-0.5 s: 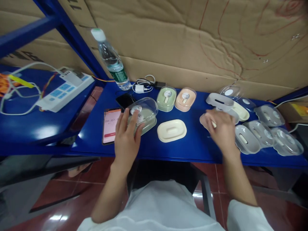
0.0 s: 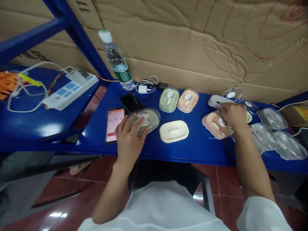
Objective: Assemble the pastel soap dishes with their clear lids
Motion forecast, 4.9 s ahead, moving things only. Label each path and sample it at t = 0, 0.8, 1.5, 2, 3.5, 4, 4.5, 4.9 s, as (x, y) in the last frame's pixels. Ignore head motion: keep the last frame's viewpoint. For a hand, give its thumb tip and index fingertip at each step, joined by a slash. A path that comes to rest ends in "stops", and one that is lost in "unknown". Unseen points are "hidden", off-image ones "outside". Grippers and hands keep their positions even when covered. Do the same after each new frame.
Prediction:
clear lid with sticker: (145, 120) (147, 118) (147, 119) (161, 120) (173, 130) (173, 130) (178, 121) (180, 115)
gray slotted soap tray: (220, 102) (175, 126) (172, 131) (174, 131) (174, 132) (174, 132) (179, 123) (181, 118)
left hand: (146, 127)/(144, 118) (147, 125)/(146, 116) (147, 127)/(146, 118) (160, 133)/(161, 124) (170, 143)/(174, 134) (169, 142)/(174, 134) (175, 136)/(179, 130) (178, 132)/(183, 122)
right hand: (220, 106)/(221, 104) (181, 137)/(175, 132) (178, 142)/(172, 137) (186, 139)/(186, 125) (185, 140)/(184, 129) (185, 140)/(183, 129) (190, 136)/(188, 126) (190, 136)/(186, 130)

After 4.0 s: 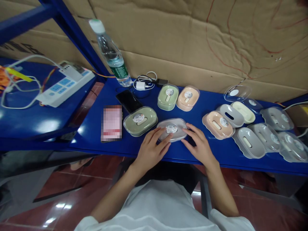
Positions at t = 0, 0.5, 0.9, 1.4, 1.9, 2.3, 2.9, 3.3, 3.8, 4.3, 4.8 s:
clear lid with sticker: (172, 129) (177, 119) (179, 113) (193, 114) (201, 118) (211, 104) stops
gray slotted soap tray: (172, 132) (177, 122) (179, 116) (193, 116) (200, 120) (210, 107) stops
gray slotted soap tray: (231, 116) (231, 116) (231, 116) (231, 116) (231, 116) (231, 116) (231, 115) (239, 110) (242, 109) (232, 116) (232, 116)
cream soap dish base: (244, 112) (244, 112) (244, 112) (244, 112) (244, 112) (244, 112) (239, 105) (237, 111) (239, 110) (248, 113) (245, 110)
peach soap dish with clear lid: (218, 124) (218, 124) (218, 124) (218, 124) (225, 134) (223, 136) (220, 135) stops
left hand: (167, 142)/(172, 134) (173, 136)/(177, 129) (177, 131)/(182, 122) (187, 129)/(194, 124) (199, 135)/(210, 126) (205, 126)/(218, 118) (188, 140)/(201, 136) (173, 142)/(179, 138) stops
right hand: (183, 140)/(182, 129) (189, 136)/(187, 126) (189, 136)/(185, 130) (192, 136)/(186, 131) (218, 143)/(220, 134) (222, 150)/(224, 139) (231, 110)/(237, 111) (246, 105)/(247, 105) (246, 106)/(249, 105) (243, 107)/(248, 102) (252, 105)/(254, 103)

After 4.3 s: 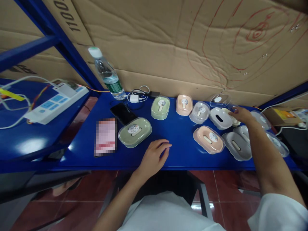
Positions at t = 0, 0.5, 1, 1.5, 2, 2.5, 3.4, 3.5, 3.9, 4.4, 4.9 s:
gray slotted soap tray: (220, 118) (220, 118) (220, 118) (218, 123) (195, 130) (173, 127) (172, 130) stops
cream soap dish base: (233, 117) (230, 115) (176, 141) (175, 137) (173, 133) (175, 138) (172, 129) (171, 131) (171, 131) hidden hidden
clear lid with sticker: (219, 99) (219, 99) (219, 99) (219, 99) (219, 99) (219, 99) (219, 99) (219, 99) (214, 108) (175, 111) (175, 119)
left hand: (167, 148)/(172, 146) (167, 149)/(172, 146) (172, 150)/(180, 150) (174, 149)/(175, 142) (172, 143)/(174, 123) (169, 138)/(171, 127) (168, 140)/(167, 138) (169, 141)/(167, 139) (169, 141)/(167, 139) (173, 139)/(170, 127) (171, 139)/(172, 128)
right hand: (228, 112)/(231, 108) (234, 110)/(236, 108) (179, 136)/(171, 131) (213, 116)/(219, 119) (201, 118)/(194, 112) (176, 129)/(171, 119) (206, 114)/(203, 110) (214, 113)/(214, 107) (212, 113)/(212, 113) (192, 121)/(192, 122) (188, 121)/(185, 116)

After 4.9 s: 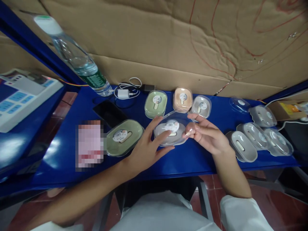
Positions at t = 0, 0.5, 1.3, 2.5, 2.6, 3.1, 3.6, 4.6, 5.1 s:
gray slotted soap tray: (171, 134) (172, 132) (172, 135) (169, 130) (168, 129) (175, 119) stops
clear lid with sticker: (175, 127) (172, 128) (172, 133) (169, 128) (169, 127) (175, 117) stops
gray slotted soap tray: (242, 146) (242, 146) (242, 146) (242, 146) (242, 146) (242, 146) (240, 147) (236, 142) (180, 146)
left hand: (170, 145)/(171, 134) (166, 144)/(171, 135) (167, 145)/(172, 136) (165, 141)/(164, 134) (165, 140)/(164, 133) (167, 143)/(174, 128) (171, 149)/(174, 139) (172, 153)/(176, 146) (176, 164)/(175, 127)
right hand: (192, 127)/(187, 118) (180, 143)/(175, 127) (175, 146)/(169, 130) (177, 139)/(167, 129) (177, 139)/(167, 129) (180, 130)/(176, 116) (238, 129)/(241, 121) (233, 149)/(237, 142) (186, 161)/(183, 155)

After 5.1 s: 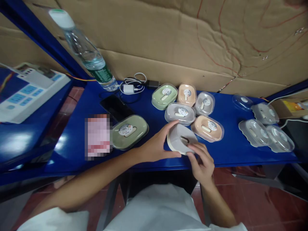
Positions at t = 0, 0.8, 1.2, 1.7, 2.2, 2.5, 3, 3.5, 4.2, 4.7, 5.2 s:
gray slotted soap tray: (184, 139) (194, 140) (194, 142) (171, 142) (169, 141) stops
cream soap dish base: (171, 142) (158, 149) (160, 148) (171, 143) (168, 142) (169, 141) (169, 140) (168, 139) (169, 141) hidden hidden
clear lid with sticker: (243, 101) (243, 101) (243, 101) (243, 101) (243, 101) (243, 101) (242, 99) (220, 99) (198, 116) (169, 137) (169, 139)
left hand: (180, 156)/(179, 120) (151, 161)/(154, 145) (152, 159)/(152, 147) (161, 155)/(161, 141) (160, 155)/(159, 140) (160, 153)/(159, 140) (159, 151)/(158, 139) (160, 151)/(159, 138) (160, 152)/(159, 137) (161, 153)/(154, 135) (161, 152)/(157, 136)
right hand: (189, 153)/(187, 147) (193, 155)/(189, 147) (197, 156)/(196, 150) (176, 157)/(171, 151) (173, 155)/(165, 150) (214, 129)/(210, 121) (229, 102)/(235, 95) (220, 105)/(228, 98) unknown

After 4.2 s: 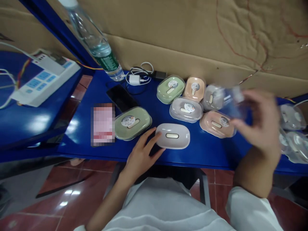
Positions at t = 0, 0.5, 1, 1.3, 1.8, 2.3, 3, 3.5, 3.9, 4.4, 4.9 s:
gray slotted soap tray: (173, 136) (172, 135) (172, 135) (171, 135) (171, 133) (173, 132) (172, 129) (174, 134) (174, 135) (173, 138) (182, 132)
clear lid with sticker: (211, 110) (171, 133) (171, 135) (172, 134) (172, 126) (176, 122) (177, 117) (178, 125) (181, 131) (181, 138) (192, 134)
left hand: (162, 147)/(162, 132) (163, 147)/(157, 129) (162, 147)/(159, 130) (162, 146)/(158, 128) (156, 146)/(155, 131) (151, 149)/(154, 134) (150, 151)/(151, 136) unknown

